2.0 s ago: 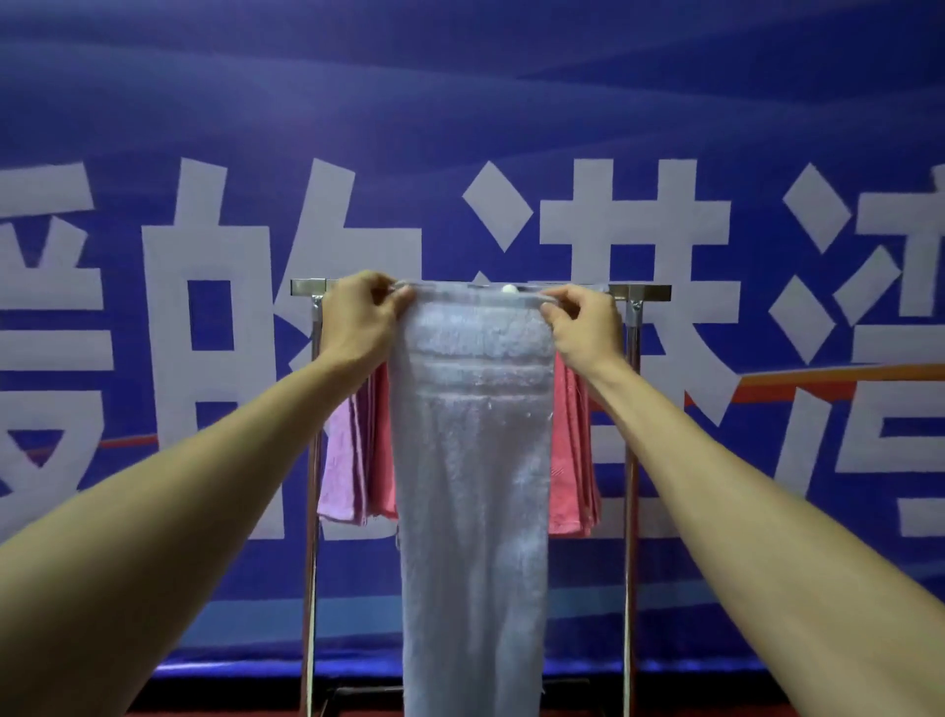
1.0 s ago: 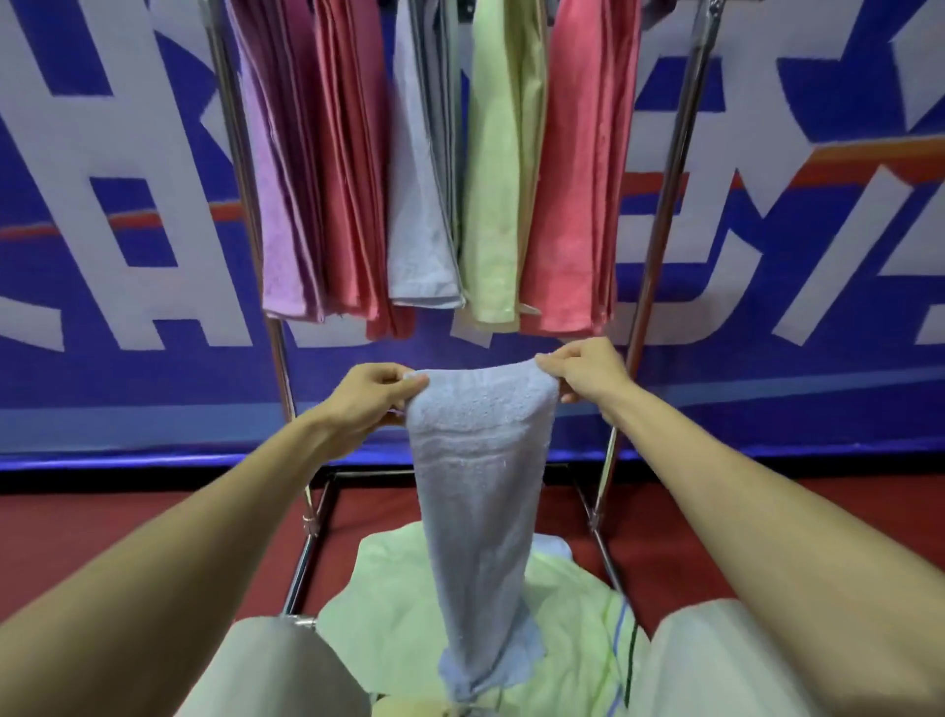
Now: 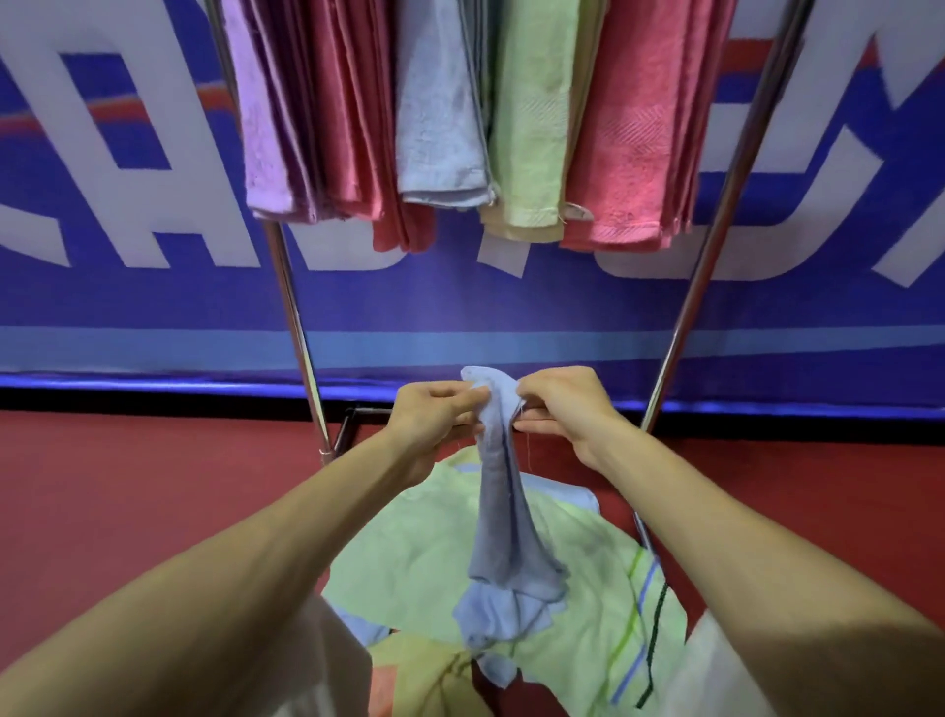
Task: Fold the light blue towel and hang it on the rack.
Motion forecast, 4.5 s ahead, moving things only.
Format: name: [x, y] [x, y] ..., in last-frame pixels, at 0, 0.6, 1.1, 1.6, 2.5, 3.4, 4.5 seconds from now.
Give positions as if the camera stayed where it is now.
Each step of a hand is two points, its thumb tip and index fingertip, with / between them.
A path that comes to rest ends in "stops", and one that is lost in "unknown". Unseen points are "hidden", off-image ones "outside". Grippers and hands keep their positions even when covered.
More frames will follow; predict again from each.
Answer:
light blue towel: [505, 525] [498, 526] [508, 526] [508, 528] [495, 439] [501, 176] [511, 444]
left hand: [488, 393]/[492, 399] [470, 391]/[478, 386] [483, 416]/[456, 335] [495, 394]/[491, 397] [494, 152]/[450, 153] outside [389, 258]/[388, 257]
right hand: [521, 396]/[518, 391] [491, 382]/[495, 404] [523, 409]/[513, 398] [512, 406]/[513, 399] [550, 135]/[545, 127] outside [508, 370]/[512, 389]

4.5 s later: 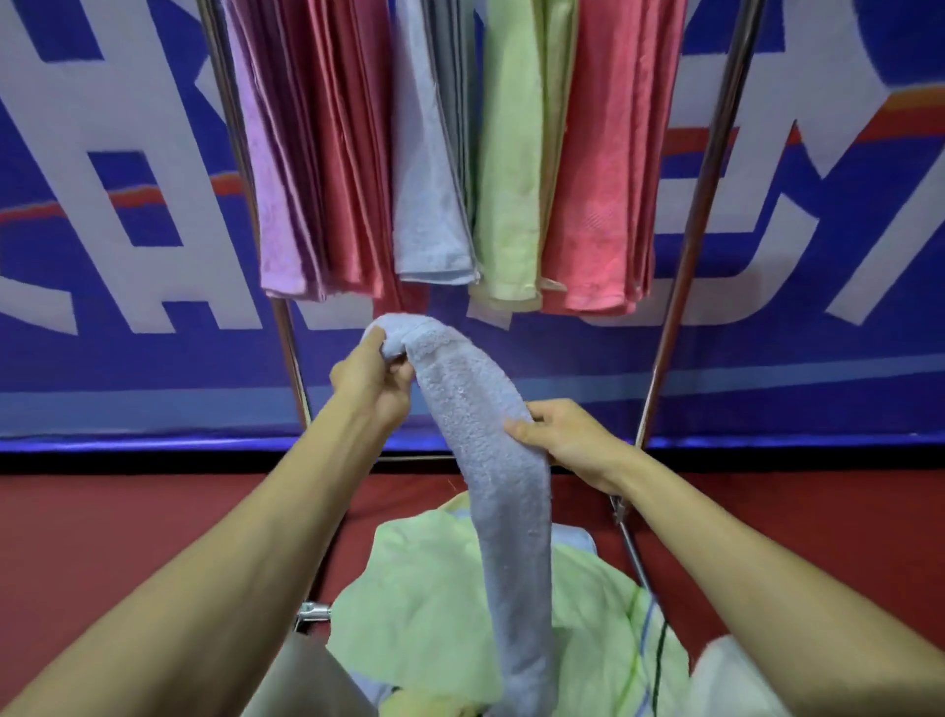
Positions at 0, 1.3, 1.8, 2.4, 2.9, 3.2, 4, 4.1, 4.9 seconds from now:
light blue towel: [505, 495] [516, 515] [469, 494] [497, 509] [512, 503] [541, 412] [913, 110] outside [763, 27]
left hand: [390, 330]/[388, 330] [507, 467]/[514, 479] [455, 392]/[456, 408] [466, 414]/[473, 426] [525, 379]/[534, 399] [565, 292]/[566, 314] outside/[783, 4] outside outside
right hand: [499, 426]/[504, 443] [535, 384]/[538, 399] [523, 394]/[472, 444] [499, 408]/[492, 412] [576, 376]/[594, 415] [571, 255]/[541, 287] outside outside outside

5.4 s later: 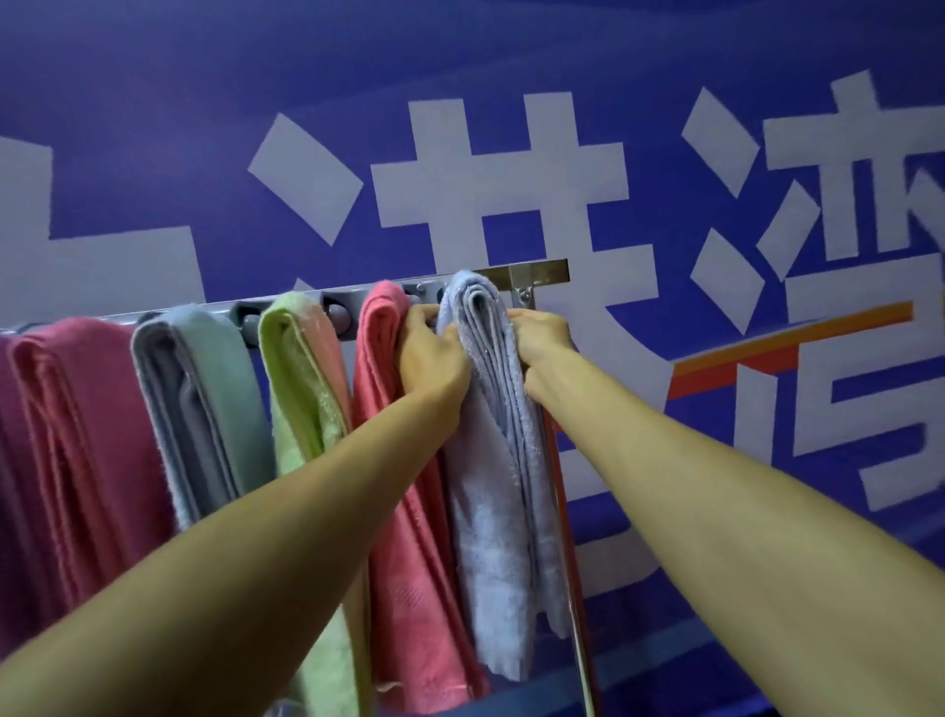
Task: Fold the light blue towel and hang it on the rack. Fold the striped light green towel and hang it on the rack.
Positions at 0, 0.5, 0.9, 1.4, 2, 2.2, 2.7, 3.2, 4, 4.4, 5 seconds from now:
light blue towel: [499, 466] [499, 574] stops
left hand: [448, 320]/[448, 314] [445, 471]/[485, 419] outside/[386, 695] outside outside outside outside outside outside outside outside
right hand: [492, 331]/[485, 322] [525, 411]/[501, 400] [480, 702]/[470, 678] outside outside outside outside outside outside outside outside

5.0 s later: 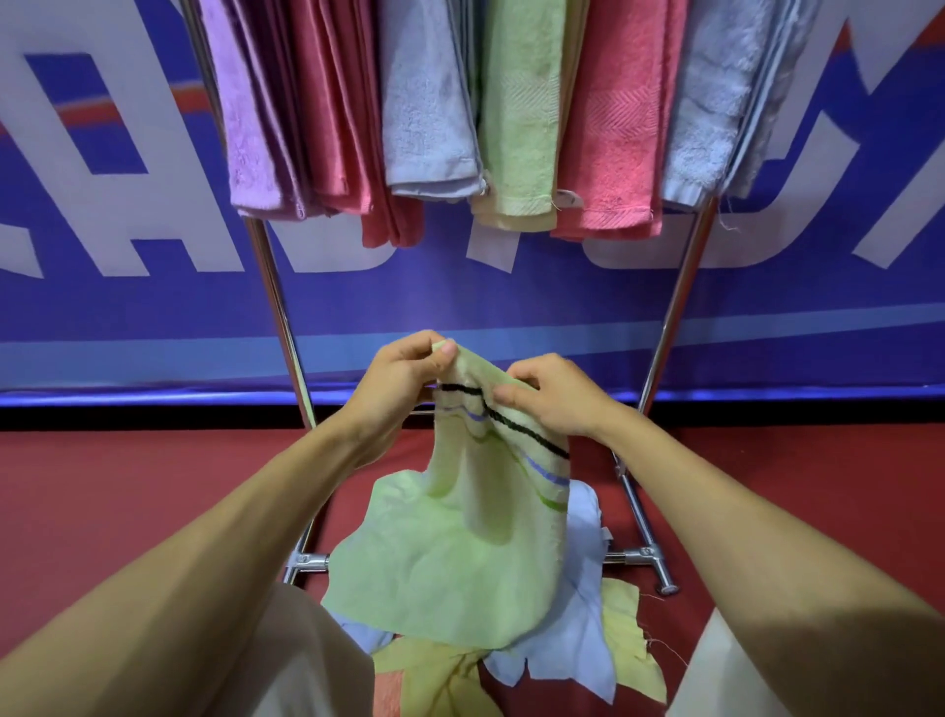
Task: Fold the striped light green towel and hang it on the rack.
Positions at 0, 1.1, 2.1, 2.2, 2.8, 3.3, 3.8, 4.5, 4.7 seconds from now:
striped light green towel: [465, 525] [448, 499] [450, 521] [451, 520] [427, 489] [428, 492] [435, 477] [488, 257] [493, 267]
left hand: [456, 344]/[454, 367] [426, 356]/[430, 367] [483, 371]/[485, 394] [476, 389]/[476, 390] [396, 341]/[406, 337] [380, 343]/[380, 340] [391, 329]/[398, 321] outside outside
right hand: [492, 391]/[520, 406] [504, 400]/[492, 385] [484, 375]/[494, 384] [480, 376]/[495, 387] [487, 407]/[512, 415] [493, 372]/[502, 378] [544, 306]/[535, 310] outside outside

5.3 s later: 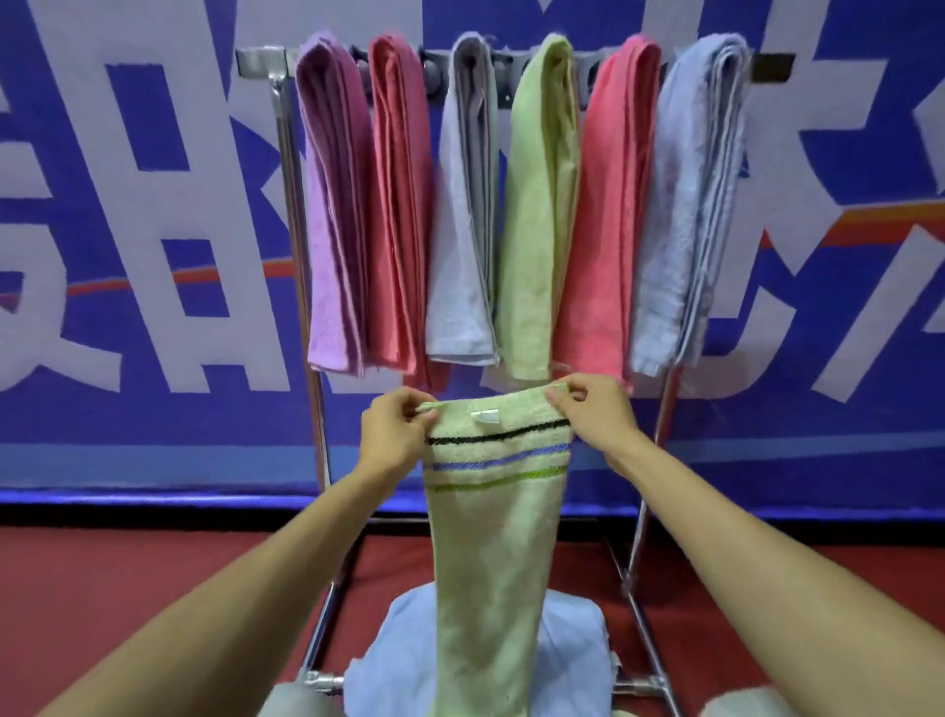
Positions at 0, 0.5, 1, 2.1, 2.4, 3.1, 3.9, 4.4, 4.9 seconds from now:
striped light green towel: [493, 562] [496, 649] [484, 649] [491, 650] [490, 655] [484, 656] [473, 519] [496, 481] [500, 539]
left hand: [432, 414]/[438, 408] [462, 503]/[464, 506] [476, 500]/[472, 496] [453, 543]/[464, 482] [482, 524]/[464, 463] [487, 506]/[479, 504] [476, 281]/[479, 287] [461, 184]/[480, 191] [427, 356]/[441, 334]
right hand: [546, 393]/[542, 392] [544, 491]/[558, 515] [513, 509]/[506, 507] [503, 499]/[502, 493] [509, 509]/[496, 506] [504, 511]/[510, 517] [507, 369]/[506, 369] [516, 282]/[511, 278] [504, 455]/[494, 457]

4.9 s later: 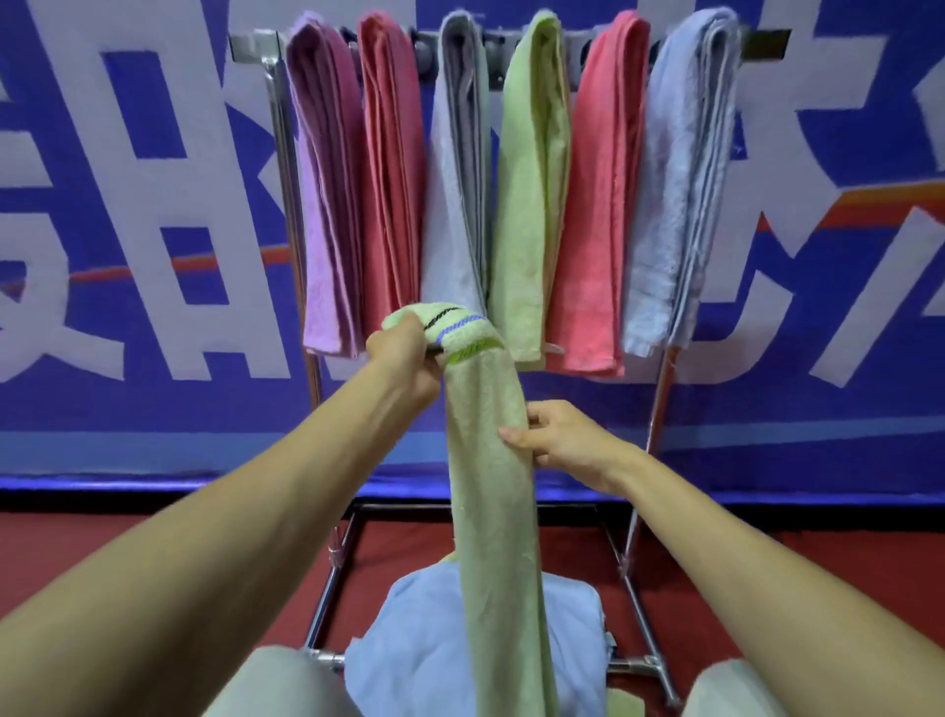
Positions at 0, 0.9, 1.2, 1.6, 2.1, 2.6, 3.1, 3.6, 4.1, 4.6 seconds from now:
striped light green towel: [495, 510] [502, 532] [510, 528] [492, 534] [469, 523] [512, 540] [496, 542] [493, 527] [480, 404] [357, 284]
left hand: [421, 331]/[435, 310] [470, 456]/[498, 498] [493, 484]/[502, 485] [466, 429]/[480, 444] [409, 444]/[410, 445] [485, 476]/[490, 491] [506, 472]/[516, 471] [505, 438]/[512, 451] [453, 281]/[456, 304] [318, 101]/[364, 116]
right hand: [498, 429]/[489, 431] [505, 442]/[500, 446] [520, 434]/[514, 444] [518, 440]/[488, 479] [473, 484]/[474, 489] [507, 454]/[503, 468] [530, 461]/[540, 460] [538, 437]/[542, 439] [494, 322]/[465, 326] [393, 108]/[364, 90]

